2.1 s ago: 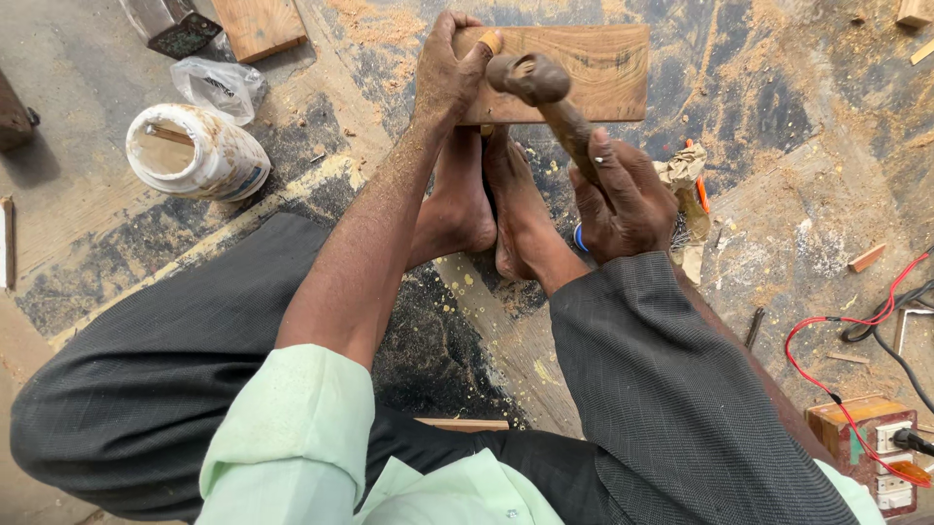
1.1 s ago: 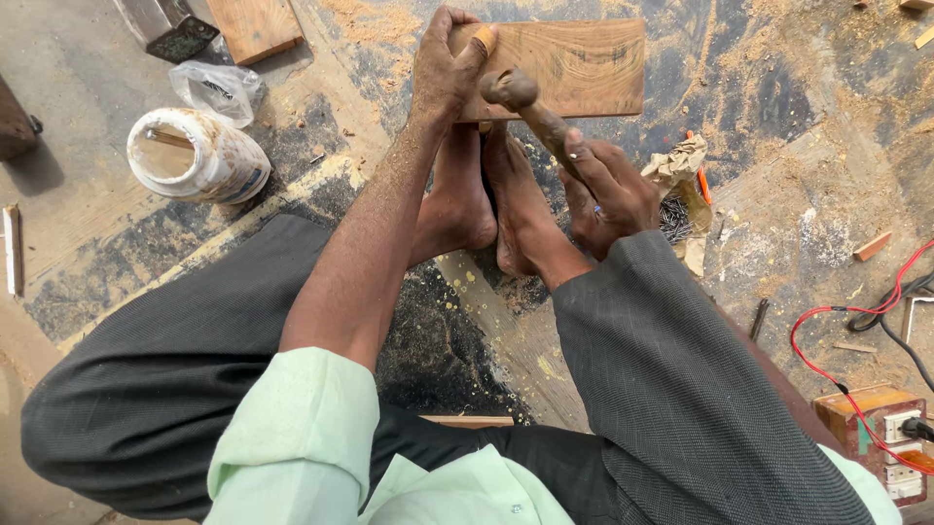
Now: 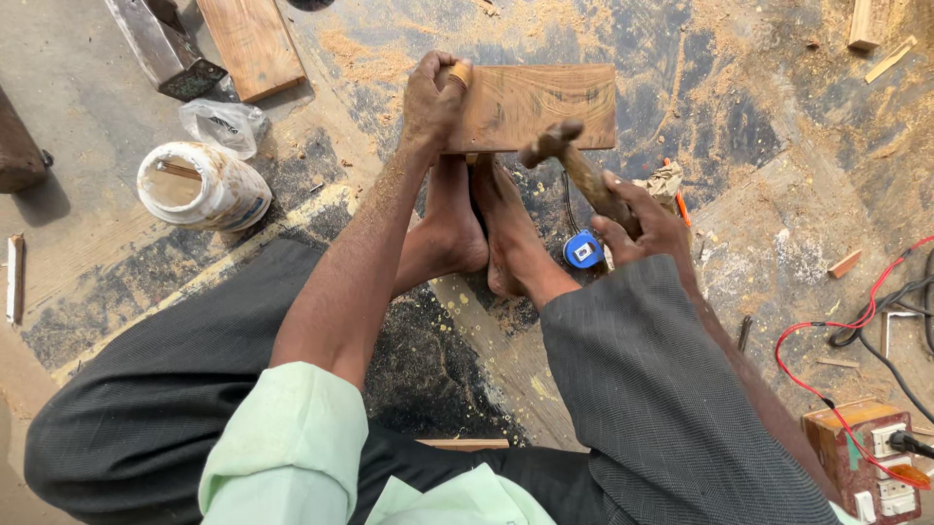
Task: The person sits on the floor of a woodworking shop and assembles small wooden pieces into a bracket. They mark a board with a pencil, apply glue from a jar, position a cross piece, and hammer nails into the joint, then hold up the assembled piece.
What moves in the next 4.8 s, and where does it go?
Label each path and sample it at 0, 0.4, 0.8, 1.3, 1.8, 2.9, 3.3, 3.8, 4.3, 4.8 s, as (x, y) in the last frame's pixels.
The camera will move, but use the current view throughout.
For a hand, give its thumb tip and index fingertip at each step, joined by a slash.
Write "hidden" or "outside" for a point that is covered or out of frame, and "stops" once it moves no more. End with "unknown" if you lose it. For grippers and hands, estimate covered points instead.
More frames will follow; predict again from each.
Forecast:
wooden bracket (board with cross piece): (528, 106) (477, 66) (450, 28) (442, 90) (391, 99) (437, 105) (454, 116) (459, 141) (426, 115) (432, 129)
orange-handled pincers: hidden (766, 380) (766, 380) (766, 380) (766, 380) (771, 356) outside (815, 115) (800, 110) (838, 127)
left hand: (466, 58)/(460, 66) (409, 77)/(424, 84) (450, 105)/(455, 112) (393, 53)/(438, 51) (368, 122)/(378, 83) (408, 131)/(426, 62) (446, 146)/(459, 55) (437, 175)/(465, 101) (424, 148)/(430, 89) (440, 162)/(441, 102)
right hand: (546, 193)/(580, 112) (483, 167)/(487, 155) (578, 250)/(634, 159) (557, 141)/(568, 90) (541, 244)/(582, 204) (756, 331)/(781, 330) (768, 149)/(884, 49) (799, 100)/(814, 62) (683, 157)/(735, 65) (640, 149)/(689, 118)

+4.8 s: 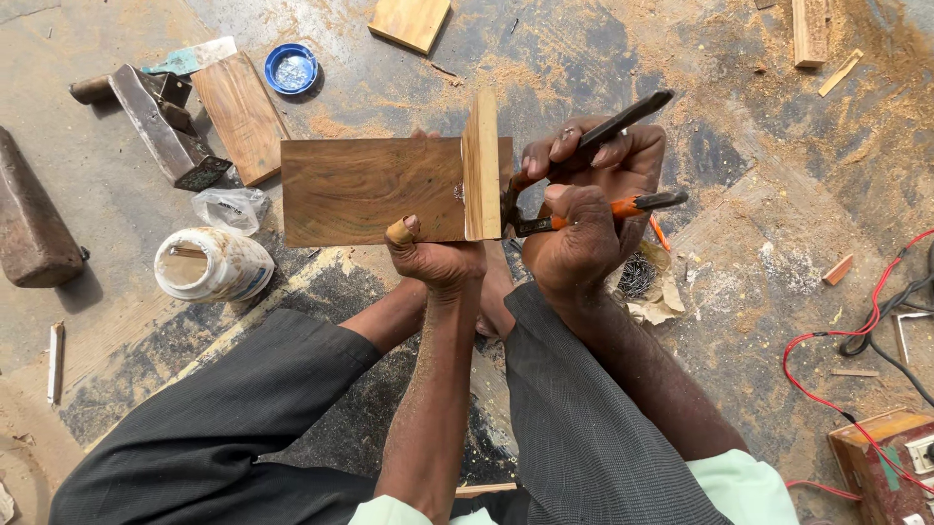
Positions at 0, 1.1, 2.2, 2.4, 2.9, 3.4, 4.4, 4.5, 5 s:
wooden bracket (board with cross piece): (401, 190) (368, 176) (371, 161) (368, 159) (371, 160) (371, 164) (417, 161) (424, 121) (473, 150)
orange-handled pincers: (584, 182) hidden hidden hidden (570, 237) stops
left hand: (410, 218)/(409, 165) (354, 199)/(371, 145) (317, 173)/(367, 127) (317, 173)/(363, 129) (321, 180)/(363, 136) (342, 196)/(378, 158) (416, 177)/(400, 117) (452, 169)/(401, 87) (500, 196)/(485, 121)
right hand: (565, 190)/(599, 158) (541, 218)/(517, 167) (494, 209)/(454, 178) (485, 224)/(457, 190) (486, 251)/(451, 202) (517, 284)/(471, 256) (539, 234)/(542, 201) (612, 202)/(625, 208) (674, 274)/(678, 267)

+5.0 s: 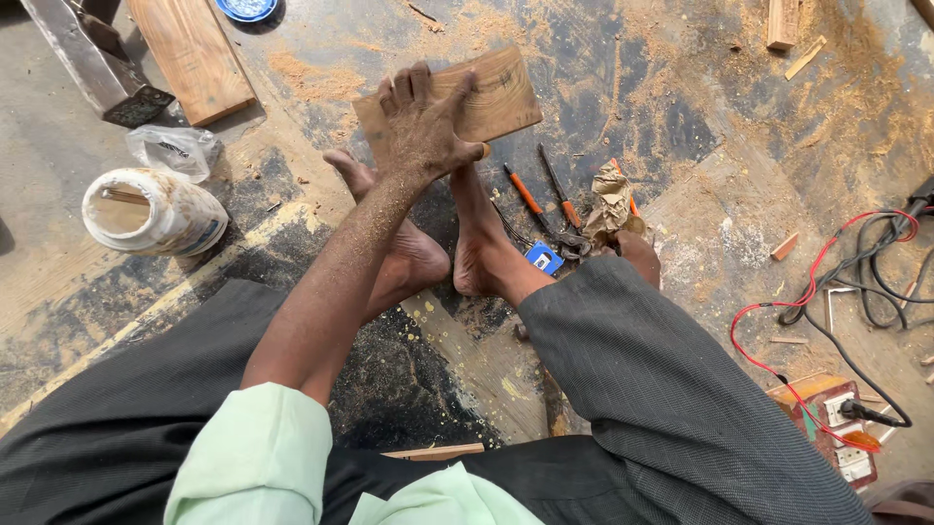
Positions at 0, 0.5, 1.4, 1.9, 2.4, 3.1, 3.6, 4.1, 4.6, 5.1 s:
small steel nail: hidden hidden hidden hidden hidden (587, 227) (615, 223) (565, 212) (415, 119) (423, 125)
left hand: (478, 158)/(468, 75) (469, 149)/(469, 66) (539, 178)/(538, 171) (496, 181)/(502, 160) (500, 194)/(507, 179) (583, 218)/(586, 218) (600, 220)/(602, 217) (561, 211)/(566, 213) (411, 116)/(412, 110) (417, 132)/(418, 121)
right hand: (639, 247)/(642, 240) (636, 241)/(641, 235) (552, 160)/(549, 159) (617, 204)/(623, 196) (629, 261)/(638, 248) (601, 225)/(587, 201) (637, 227)/(646, 215) (572, 228)/(582, 214) (454, 237)/(456, 206) (452, 257)/(458, 215)

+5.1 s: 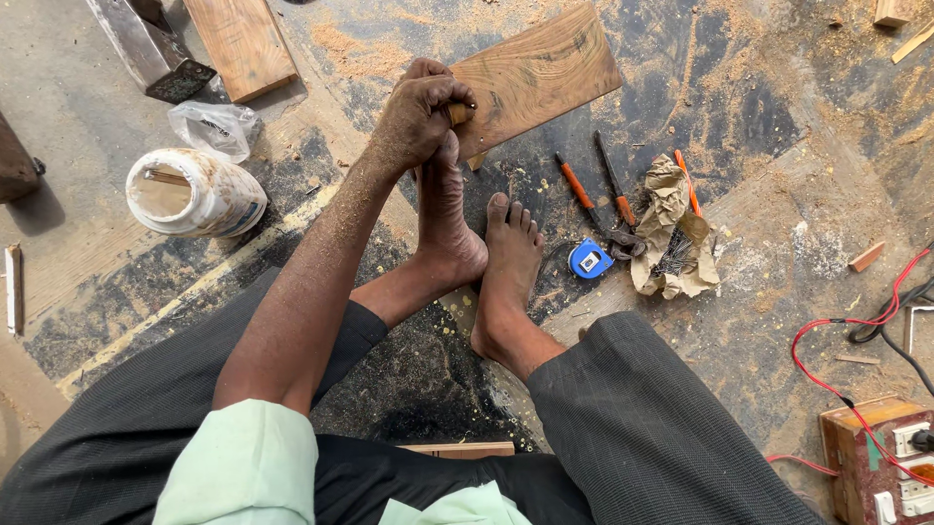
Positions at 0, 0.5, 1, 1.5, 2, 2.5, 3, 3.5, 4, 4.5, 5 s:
ball-peen hammer with wooden handle: hidden (545, 149) (522, 111) (519, 105) (522, 114) (522, 127) (517, 153) (597, 210) (553, 281) stops
small steel nail: (471, 106) (473, 105) (477, 104) (456, 73) hidden hidden hidden hidden hidden hidden hidden
left hand: (465, 114)/(467, 103) (469, 108)/(474, 98) (471, 110)/(475, 99) (457, 82)/(437, 35) (461, 71)/(455, 65) (454, 70)/(450, 53) (450, 72)/(445, 55) (448, 70)/(439, 54) (406, 48)/(402, 43) (585, 210)/(600, 187) (627, 245)/(633, 223)
right hand: (494, 249)/(503, 205) (570, 198)/(586, 146) (558, 154)/(570, 102) (560, 140)/(570, 90) (538, 156)/(549, 109) (539, 156)/(552, 116) (530, 168)/(539, 130) (584, 226)/(604, 208) (667, 243)/(675, 235) (679, 253)/(683, 242) (652, 221)/(637, 225)

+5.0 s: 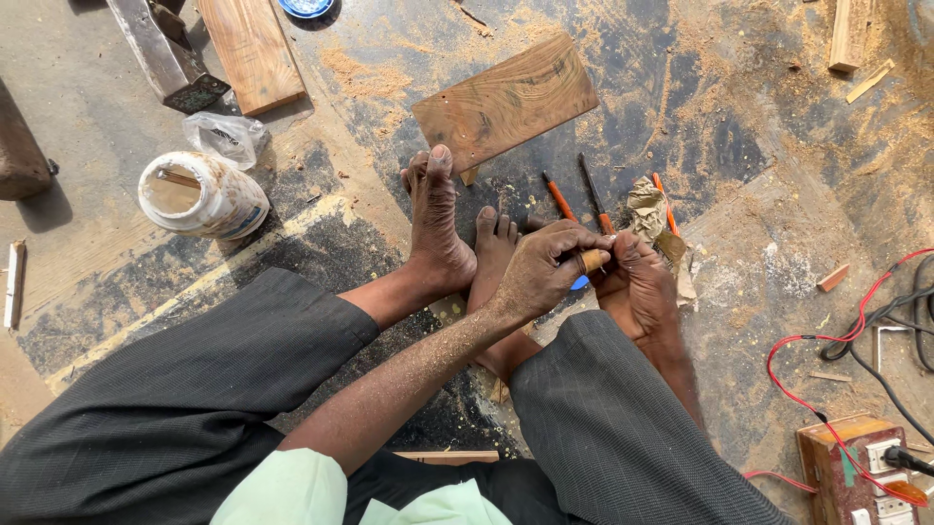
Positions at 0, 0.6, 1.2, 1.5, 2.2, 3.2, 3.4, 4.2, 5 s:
wooden bracket (board with cross piece): (505, 102) (505, 102) (505, 102) (513, 100) (511, 98) (508, 97) (508, 97) (505, 96) (457, 110)
ball-peen hammer with wooden handle: (535, 284) (535, 284) (565, 253) (515, 120) (486, 117) (490, 121) (477, 131) (484, 121) hidden
small steel nail: (603, 262) (443, 101) (455, 109) (462, 110) (460, 108) (451, 99) hidden hidden hidden
left hand: (606, 256)/(612, 236) (445, 100)/(448, 95) (454, 116)/(454, 106) (453, 117)/(457, 106) (450, 112)/(461, 100) (441, 89)/(450, 80) (435, 90)/(449, 88) (426, 90)/(445, 90) (448, 98)/(478, 93)
right hand: (630, 237)/(616, 241) (511, 243)/(516, 231) (559, 289)/(587, 257) (551, 185)/(566, 138) (529, 170)/(536, 121) (526, 176)/(530, 131) (518, 176)/(521, 138) (510, 179)/(515, 139) (605, 284)/(623, 251)

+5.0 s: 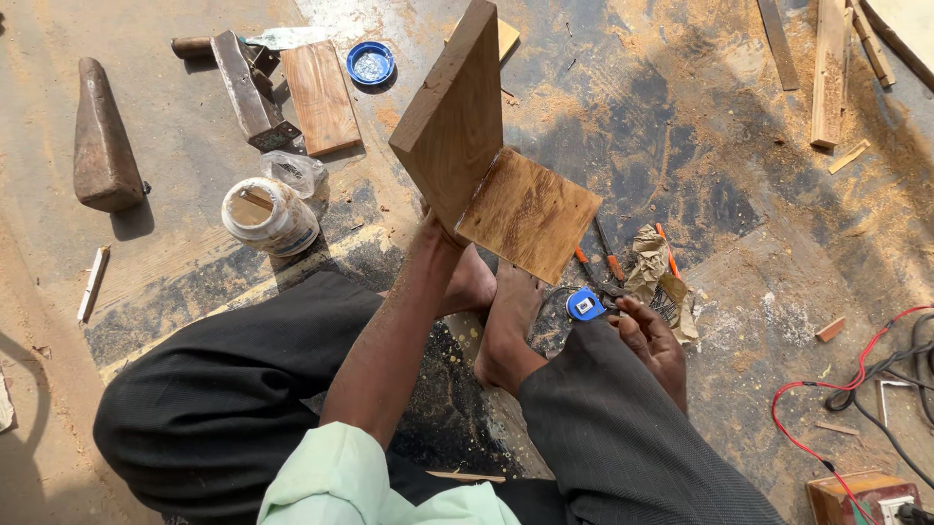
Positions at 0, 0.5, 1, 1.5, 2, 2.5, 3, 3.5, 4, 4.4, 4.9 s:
wooden bracket (board with cross piece): (485, 160) (499, 249) (497, 237) (502, 217) (506, 231) (490, 243) (412, 205) (448, 199) (435, 188) (457, 185) (439, 184)
left hand: (477, 152)/(502, 150) (472, 172)/(499, 190) (483, 190)/(440, 173) (483, 183)/(430, 161) (484, 188)/(435, 162) (458, 189)/(430, 182) (363, 181)/(378, 181) (396, 157)/(423, 156) (399, 134)/(429, 143) (407, 131)/(435, 147) (404, 130)/(427, 137)
right hand: (610, 315)/(627, 290) (552, 255)/(575, 207) (517, 243)/(495, 213) (517, 297)/(477, 288) (522, 262)/(505, 234) (555, 246)/(544, 205) (567, 113)/(618, 102) (570, 153)/(560, 155) (454, 147)/(436, 130) (473, 221)/(446, 210) (470, 211)/(449, 187)

